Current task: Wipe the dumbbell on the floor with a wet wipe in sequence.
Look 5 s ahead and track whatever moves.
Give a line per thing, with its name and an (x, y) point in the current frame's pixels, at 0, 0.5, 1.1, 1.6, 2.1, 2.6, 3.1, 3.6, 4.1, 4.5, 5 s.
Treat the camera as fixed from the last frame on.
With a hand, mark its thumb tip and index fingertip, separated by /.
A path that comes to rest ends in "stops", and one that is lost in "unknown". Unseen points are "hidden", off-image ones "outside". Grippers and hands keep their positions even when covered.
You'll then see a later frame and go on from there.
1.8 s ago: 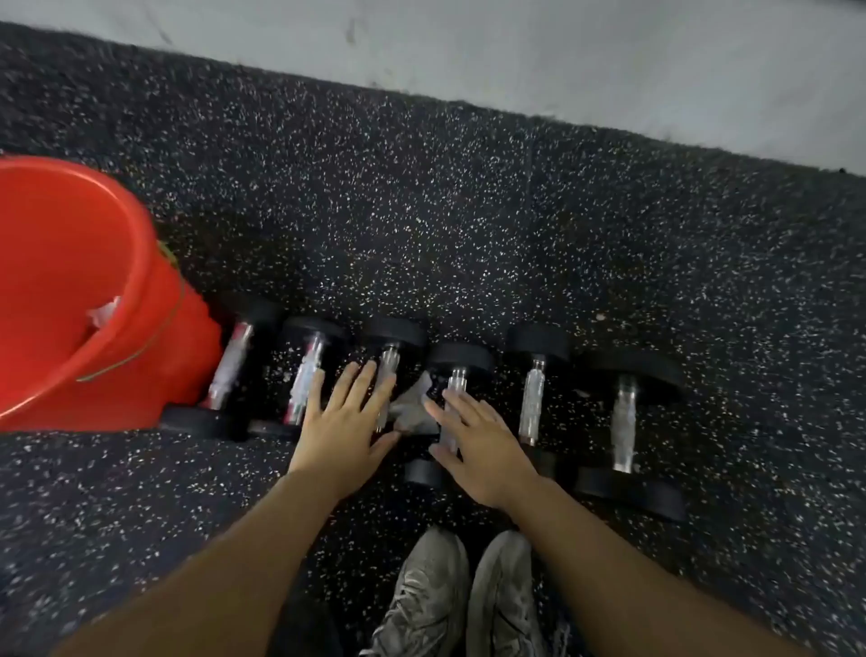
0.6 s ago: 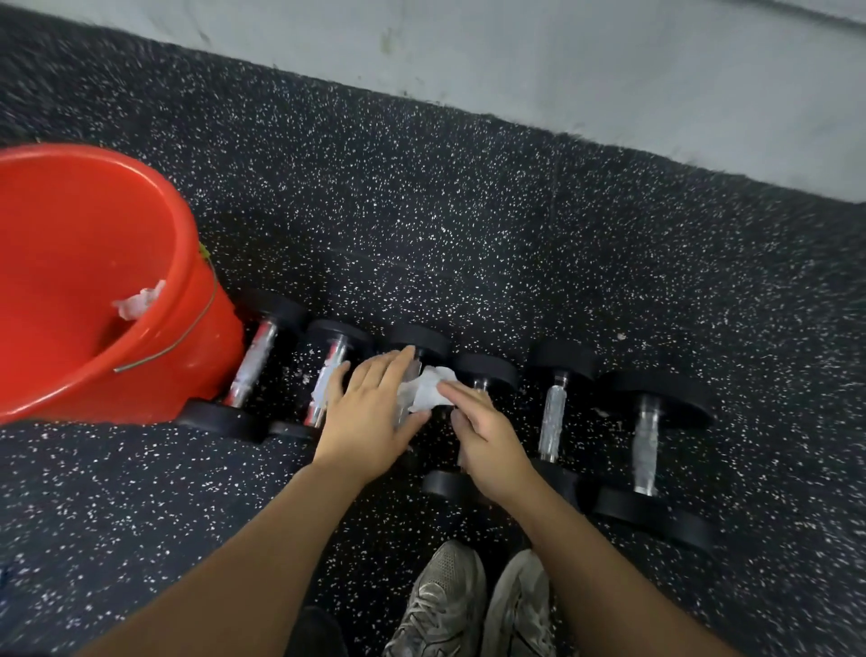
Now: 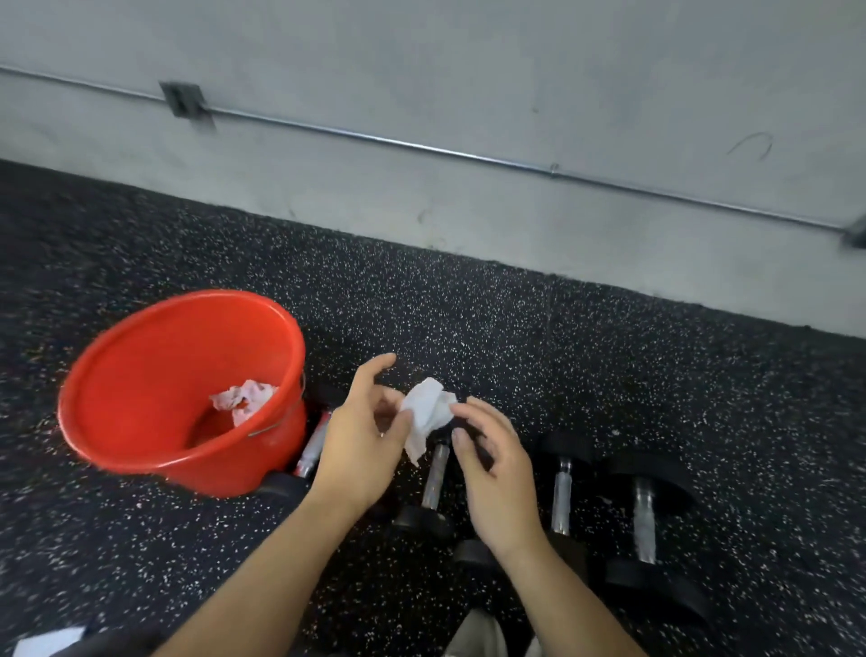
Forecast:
white wet wipe: (426, 413) (360, 405) (348, 428) (339, 443) (322, 440) (325, 438) (296, 474) (297, 476) (297, 474) (319, 443) (337, 445)
left hand: (405, 413)/(394, 357) (347, 408)/(323, 338) (337, 410)/(320, 373) (310, 477)/(295, 446) (308, 479)/(275, 444) (309, 479)/(271, 447) (309, 479)/(272, 448) (310, 480)/(275, 452) stops
right hand: (459, 431)/(450, 403) (364, 415)/(360, 377) (346, 402)/(338, 394) (334, 440)/(331, 422) (320, 430)/(312, 419) (326, 427)/(314, 417) (304, 467)/(286, 464) (304, 471)/(288, 467) (303, 464)/(292, 464) (314, 432)/(306, 427) (328, 435)/(320, 427)

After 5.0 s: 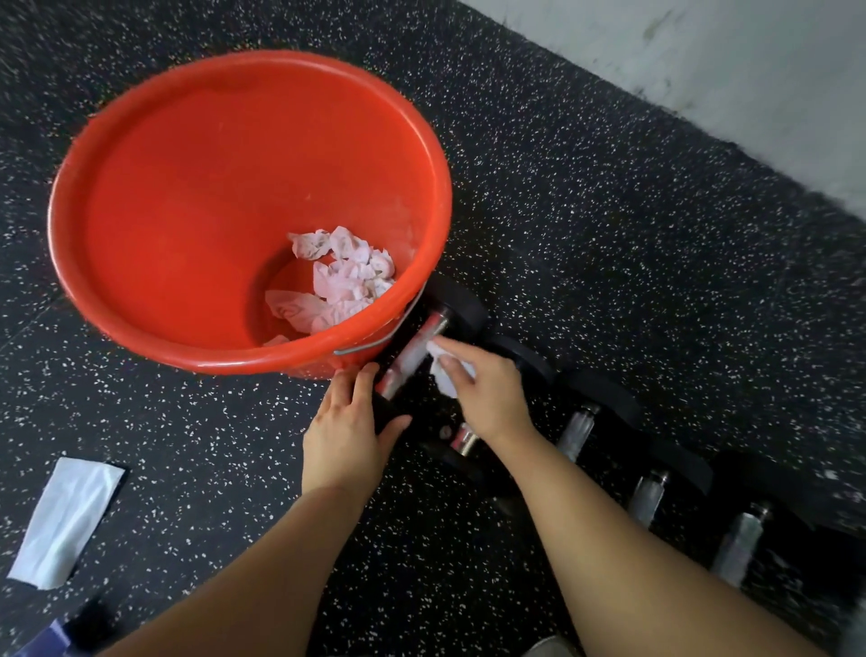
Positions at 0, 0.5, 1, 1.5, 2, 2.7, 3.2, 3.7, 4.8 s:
white wet wipe: (447, 368) (499, 393) (488, 417) (475, 435) (463, 433) (499, 399) (479, 431) (599, 457) (594, 447)
left hand: (413, 415)/(371, 363) (476, 466)/(392, 355) (475, 467)/(399, 358) (476, 468)/(401, 359) (475, 467)/(402, 360) (475, 469)/(400, 361) (473, 467)/(406, 366) (559, 507)/(505, 380) (571, 531)/(511, 401)
right hand: (443, 358)/(433, 340) (508, 385)/(496, 364) (498, 402)/(481, 381) (479, 422)/(465, 402) (461, 440)/(448, 421) (489, 396)/(487, 369) (468, 432)/(458, 411) (599, 449)/(588, 419) (606, 445)/(601, 416)

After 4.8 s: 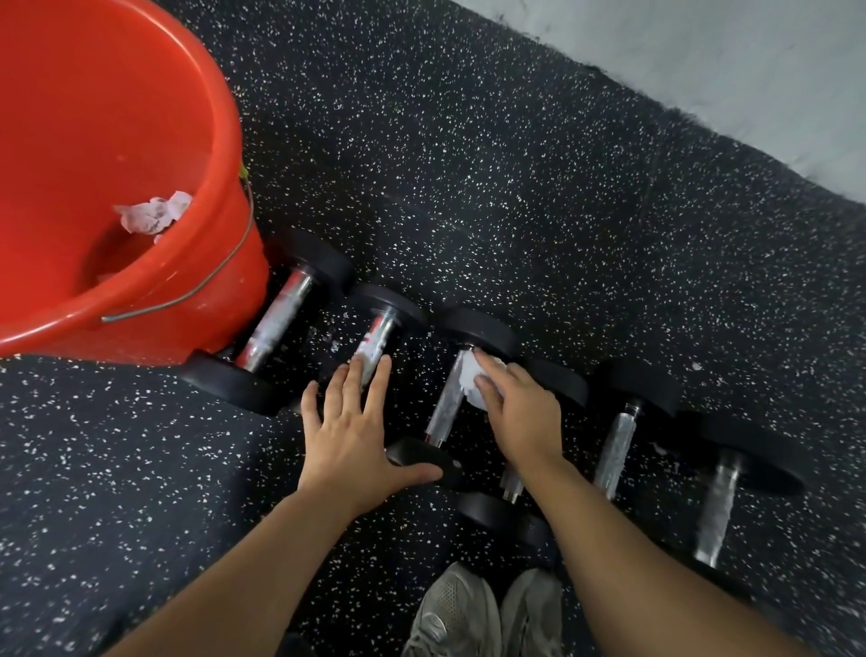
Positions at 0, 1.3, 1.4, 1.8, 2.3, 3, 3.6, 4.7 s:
white wet wipe: (475, 379) (449, 380) (440, 400) (463, 376) (456, 363) (442, 405) (444, 402) (536, 412)
left hand: (446, 462)/(376, 347) (446, 462)/(376, 348) (445, 461)/(375, 348) (445, 463)/(376, 347) (434, 455)/(375, 346) (439, 459)/(380, 350) (444, 462)/(384, 352) (542, 535)/(491, 399)
right hand: (484, 375)/(479, 349) (452, 376)/(444, 364) (442, 397)/(432, 387) (462, 378)/(454, 355) (462, 366)/(451, 347) (446, 410)/(433, 390) (447, 406)/(434, 391) (544, 423)/(532, 399)

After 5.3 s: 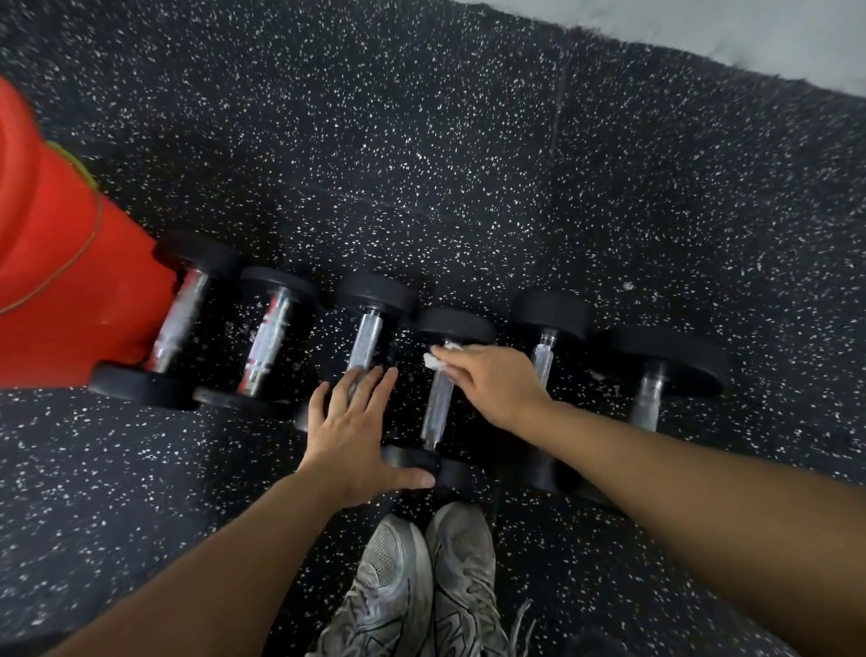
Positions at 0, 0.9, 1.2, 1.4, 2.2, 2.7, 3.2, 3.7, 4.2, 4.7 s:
white wet wipe: (438, 358) (423, 438) (440, 371) (426, 427) (437, 362) (431, 365) (426, 411) (541, 348) (528, 383) (518, 424)
left hand: (439, 474)/(390, 360) (441, 477)/(393, 362) (440, 476)/(395, 361) (439, 476)/(396, 363) (436, 475)/(398, 364) (415, 468)/(375, 355) (441, 467)/(396, 352) (532, 452)/(481, 348) stops
right hand: (445, 365)/(434, 345) (431, 433)/(413, 425) (445, 375)/(433, 359) (433, 424)/(416, 411) (443, 371)/(430, 354) (435, 374)/(423, 358) (431, 414)/(413, 397) (550, 354)/(536, 339) (538, 387)/(521, 372) (528, 420)/(510, 410)

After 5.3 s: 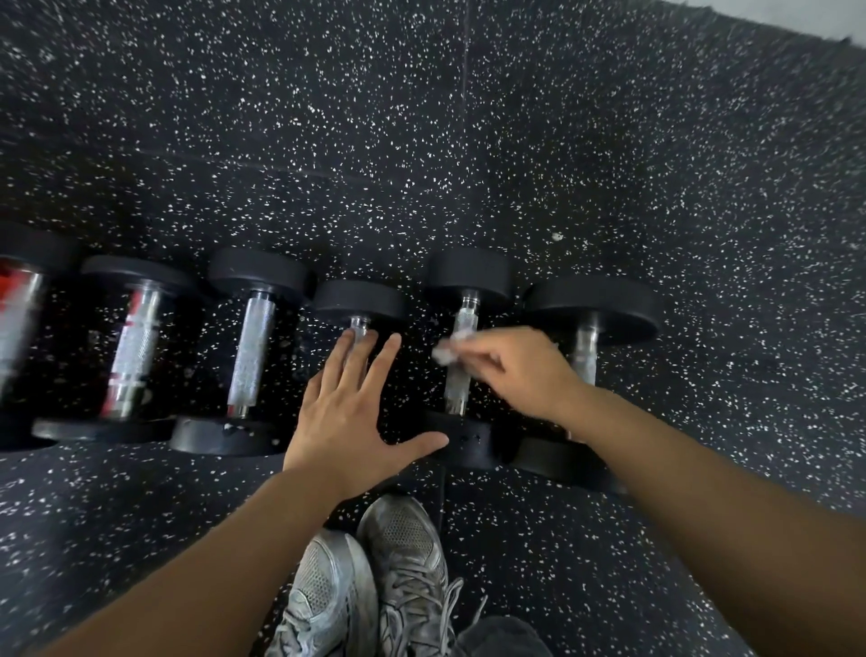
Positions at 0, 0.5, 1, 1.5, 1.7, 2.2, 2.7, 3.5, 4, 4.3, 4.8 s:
white wet wipe: (448, 352) (448, 380) (451, 401) (454, 381) (449, 404) (621, 357) (592, 411) (646, 359) (679, 401) (687, 435) (705, 429)
large black dumbbell with chrome handle: (583, 378) (583, 378) (583, 378) (583, 378) (583, 378) (583, 378) (583, 378) (649, 398) (688, 401) (708, 405) (712, 406)
left hand: (446, 431)/(392, 325) (449, 438)/(390, 326) (451, 438)/(390, 325) (451, 437)/(388, 324) (451, 437)/(385, 323) (582, 471)/(524, 336) (634, 489)/(565, 342) (702, 488)/(626, 362) (741, 477)/(665, 366) (747, 474)/(671, 367) (734, 478)/(658, 363)
right hand: (463, 355)/(442, 341) (459, 378)/(439, 367) (457, 393)/(439, 390) (462, 376)/(442, 367) (458, 398)/(438, 392) (617, 352)/(601, 334) (596, 415)/(576, 405) (645, 362)/(631, 351) (684, 402)/(665, 390) (693, 433)/(670, 427) (706, 438)/(688, 427)

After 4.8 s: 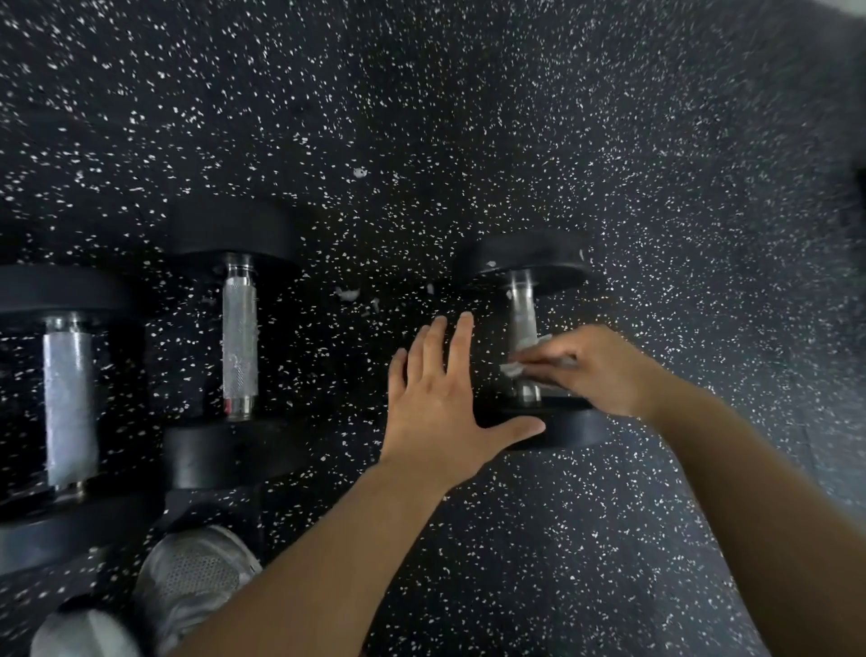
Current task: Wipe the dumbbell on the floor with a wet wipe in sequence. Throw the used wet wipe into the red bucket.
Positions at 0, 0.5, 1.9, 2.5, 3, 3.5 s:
white wet wipe: (522, 366) (456, 365) (193, 297) hidden hidden hidden
large black dumbbell with chrome handle: (525, 340) (469, 340) (377, 357) (377, 357) (377, 357) hidden
left hand: (540, 416)/(460, 305) (467, 419)/(395, 298) (127, 409)/outside unknown
right hand: (523, 375)/(509, 366) (461, 367)/(448, 355) (188, 312)/(150, 273) unknown

